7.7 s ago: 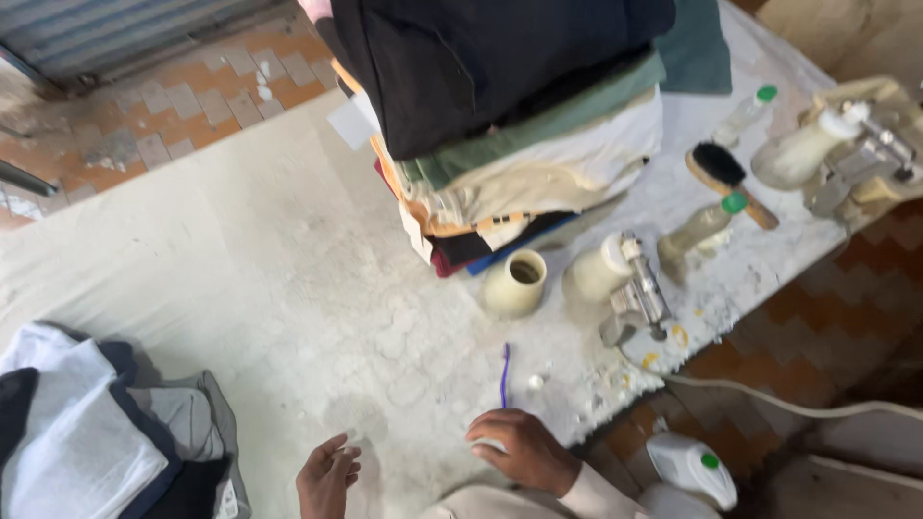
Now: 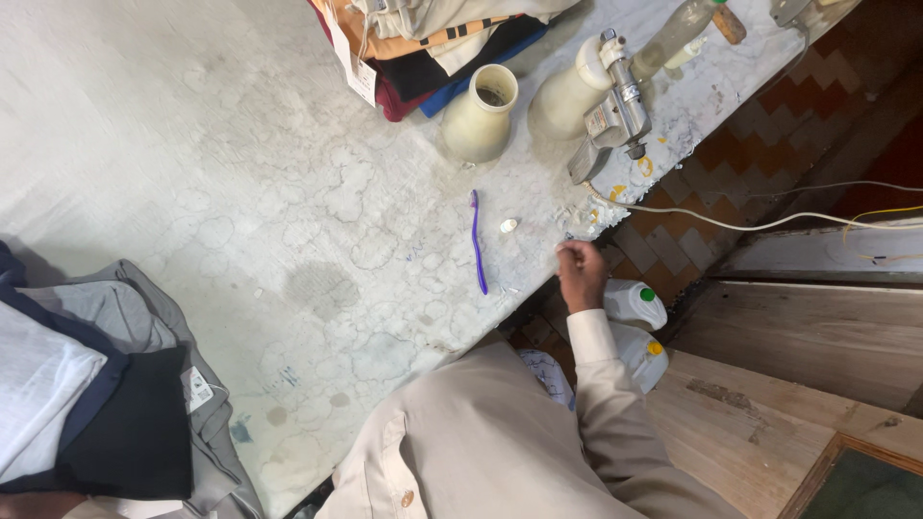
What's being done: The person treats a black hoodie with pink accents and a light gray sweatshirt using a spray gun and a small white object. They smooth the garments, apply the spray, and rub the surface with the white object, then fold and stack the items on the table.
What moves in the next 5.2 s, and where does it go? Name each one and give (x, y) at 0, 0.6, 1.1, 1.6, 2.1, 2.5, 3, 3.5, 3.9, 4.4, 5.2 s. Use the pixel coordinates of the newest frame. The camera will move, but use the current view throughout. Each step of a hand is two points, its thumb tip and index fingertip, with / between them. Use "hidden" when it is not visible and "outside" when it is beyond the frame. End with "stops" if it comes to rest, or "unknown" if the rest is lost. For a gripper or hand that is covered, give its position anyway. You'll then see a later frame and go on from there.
black MIAMI hoodie with pink stripes: hidden hidden hidden hidden outside outside (294, 293) (302, 292) (297, 306) (243, 420) (265, 169)
purple toothbrush: (477, 242) (477, 242) (477, 242) (477, 242) (474, 206) (444, 227) (418, 272) stops
small white object: (509, 225) (509, 225) (509, 225) (509, 225) (509, 225) (509, 225) (511, 183) (530, 173) stops
right hand: (563, 239)/(566, 237) (530, 276)/(535, 271) (585, 242)/(587, 241) (588, 235)/(594, 242) (488, 224)/(482, 216) (495, 228)/(493, 221) (506, 168)/(523, 147) (528, 175)/(560, 139) (412, 335)/(411, 277) (448, 270)/(423, 260) (407, 210)/(436, 179)

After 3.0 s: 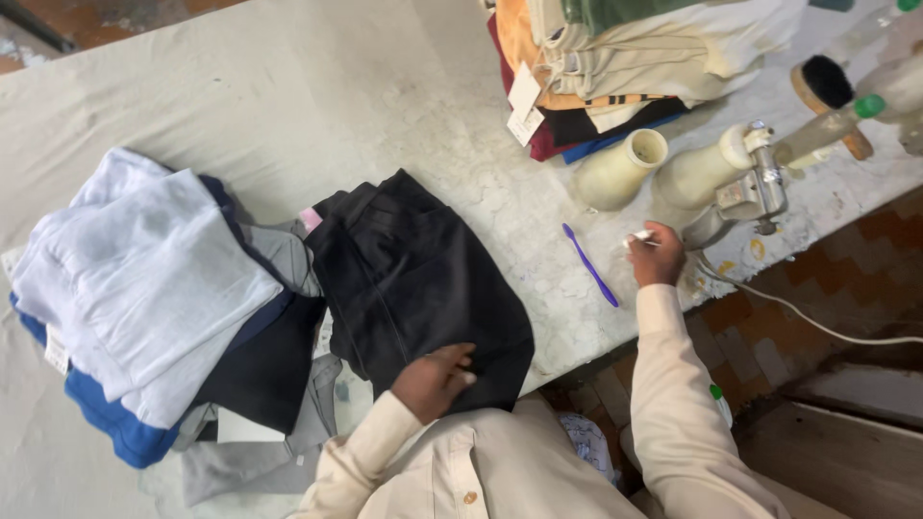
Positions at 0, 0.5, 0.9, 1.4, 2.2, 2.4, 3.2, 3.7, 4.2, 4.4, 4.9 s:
black MIAMI hoodie with pink stripes: (418, 288) (415, 292) (422, 299) (400, 370) (418, 182) (416, 181) (437, 315) stops
left hand: (466, 380)/(469, 351) (368, 328)/(328, 314) (386, 298)/(388, 272) (389, 391)/(352, 341) (333, 239)/(287, 235) (327, 223)/(303, 225) (389, 361)/(376, 345) (375, 233)/(340, 211) (410, 285)/(417, 262) (403, 285)/(416, 263) (397, 282)/(411, 261)
right hand: (625, 227)/(646, 211) (642, 237)/(683, 211) (509, 354)/(517, 302) (579, 295)/(555, 283) (531, 242)/(557, 222) (526, 185)/(543, 183) (534, 300)/(541, 278) (484, 310)/(485, 295) (436, 296)/(433, 285) stops

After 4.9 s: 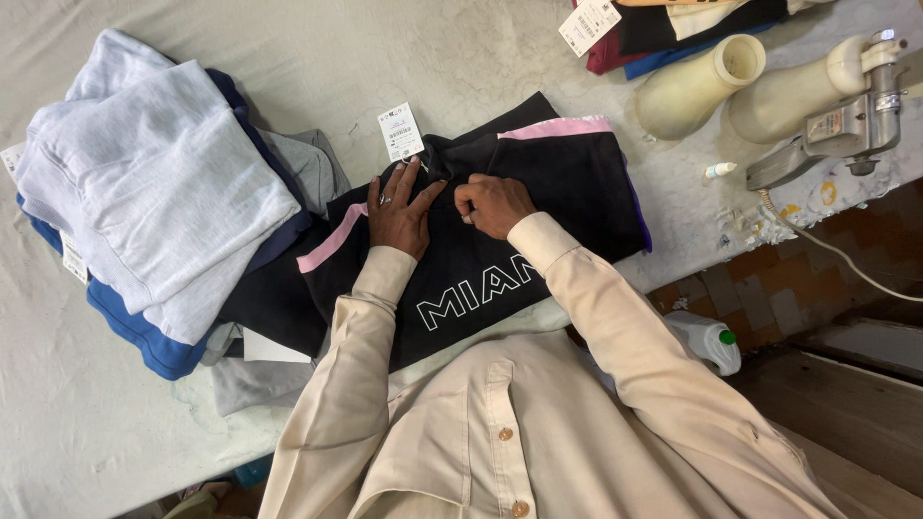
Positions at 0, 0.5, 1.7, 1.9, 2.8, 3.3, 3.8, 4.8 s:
black MIAMI hoodie with pink stripes: (469, 245) (479, 224) (464, 242) stops
left hand: (425, 206)/(441, 183) (471, 251)/(467, 213) (511, 339)/(519, 294) stops
right hand: (467, 216)/(469, 213) (538, 274)/(541, 275) (468, 231)/(469, 210) (470, 221)/(478, 201) (466, 235)/(467, 226) (463, 235)/(469, 233) (468, 228)/(473, 228) (451, 219)/(456, 218)

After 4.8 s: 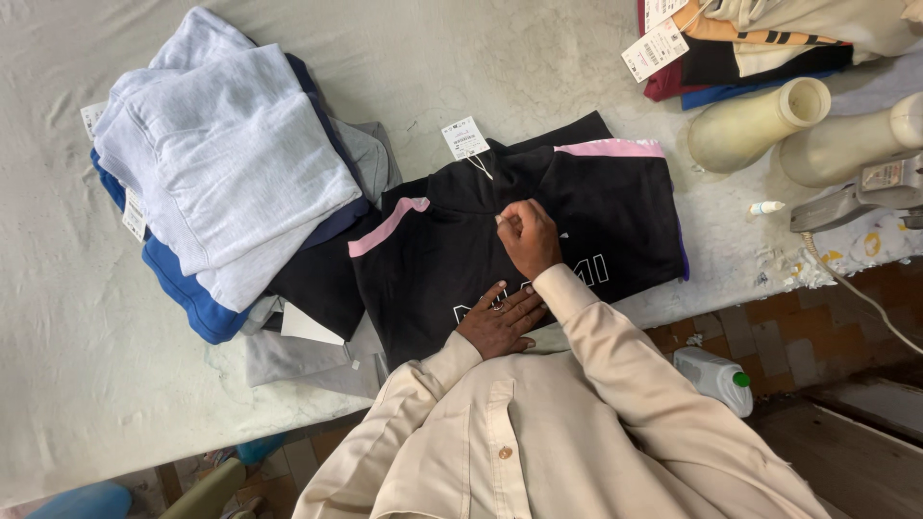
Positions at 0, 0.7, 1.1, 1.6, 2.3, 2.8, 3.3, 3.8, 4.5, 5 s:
black MIAMI hoodie with pink stripes: (498, 245) (508, 239) (491, 247) (707, 249) (624, 246) (703, 216) (609, 222) (625, 225) (600, 246) (576, 246)
metal spray gun with plastic tank: (868, 159) (868, 159) (868, 159) (868, 159) (868, 159) (868, 159) (868, 159) (881, 159) (859, 342) (682, 385)
left hand: (533, 347)/(546, 307) (527, 339)/(536, 305) (523, 334)/(528, 307) (915, 463)/(879, 439) (761, 454)/(769, 422) (561, 248)/(548, 229) (525, 284)/(511, 249) (524, 250)/(515, 232) (534, 199)/(525, 196) (546, 196)/(536, 198)
right hand: (493, 226)/(498, 225) (657, 298)/(658, 300) (794, 281)/(791, 282) (800, 246)/(809, 259) (542, 237)/(544, 234) (603, 233)/(602, 230) (778, 272)/(783, 266) (812, 222)/(847, 214) (791, 366)/(818, 344) (645, 422)/(670, 403)

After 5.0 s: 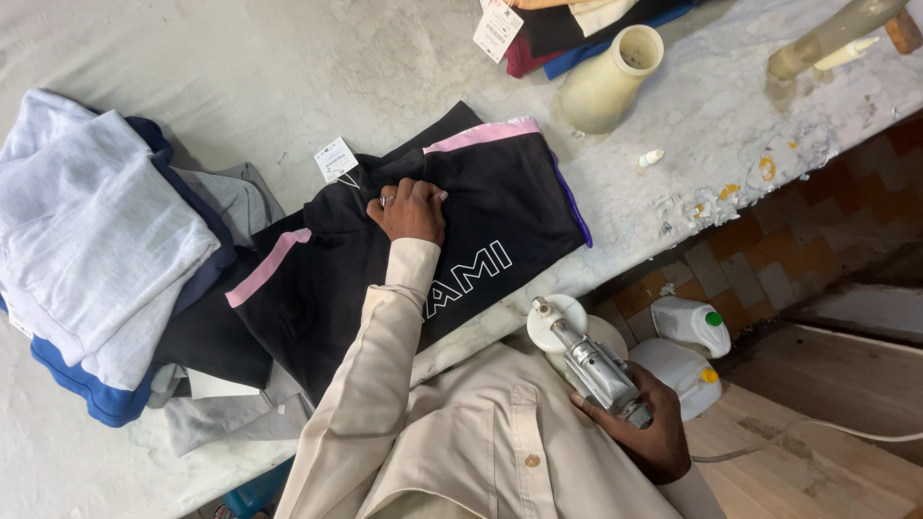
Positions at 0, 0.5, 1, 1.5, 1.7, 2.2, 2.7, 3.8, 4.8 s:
black MIAMI hoodie with pink stripes: (411, 252) (421, 254) (434, 249) (434, 248) (432, 249) (437, 243) (439, 241) (410, 241) (363, 283)
metal spray gun with plastic tank: (588, 358) (582, 368) (585, 370) (587, 364) (587, 364) (594, 357) (724, 302) (748, 86) (748, 86)
left hand: (445, 194)/(437, 198) (440, 189)/(431, 195) (435, 186)/(428, 194) (436, 187)/(429, 194) (435, 187)/(429, 195) (434, 186)/(427, 194) (512, 267)/(483, 217) (319, 374)/(298, 391) (314, 324)/(270, 313)
right hand: (576, 399)/(601, 373) (567, 410)/(591, 387) (571, 410)/(594, 386) (573, 408)/(597, 377) (575, 409)/(597, 378) (585, 406)/(603, 376) (696, 345)/(714, 322) (576, 251)/(575, 221) (552, 215)/(567, 184)

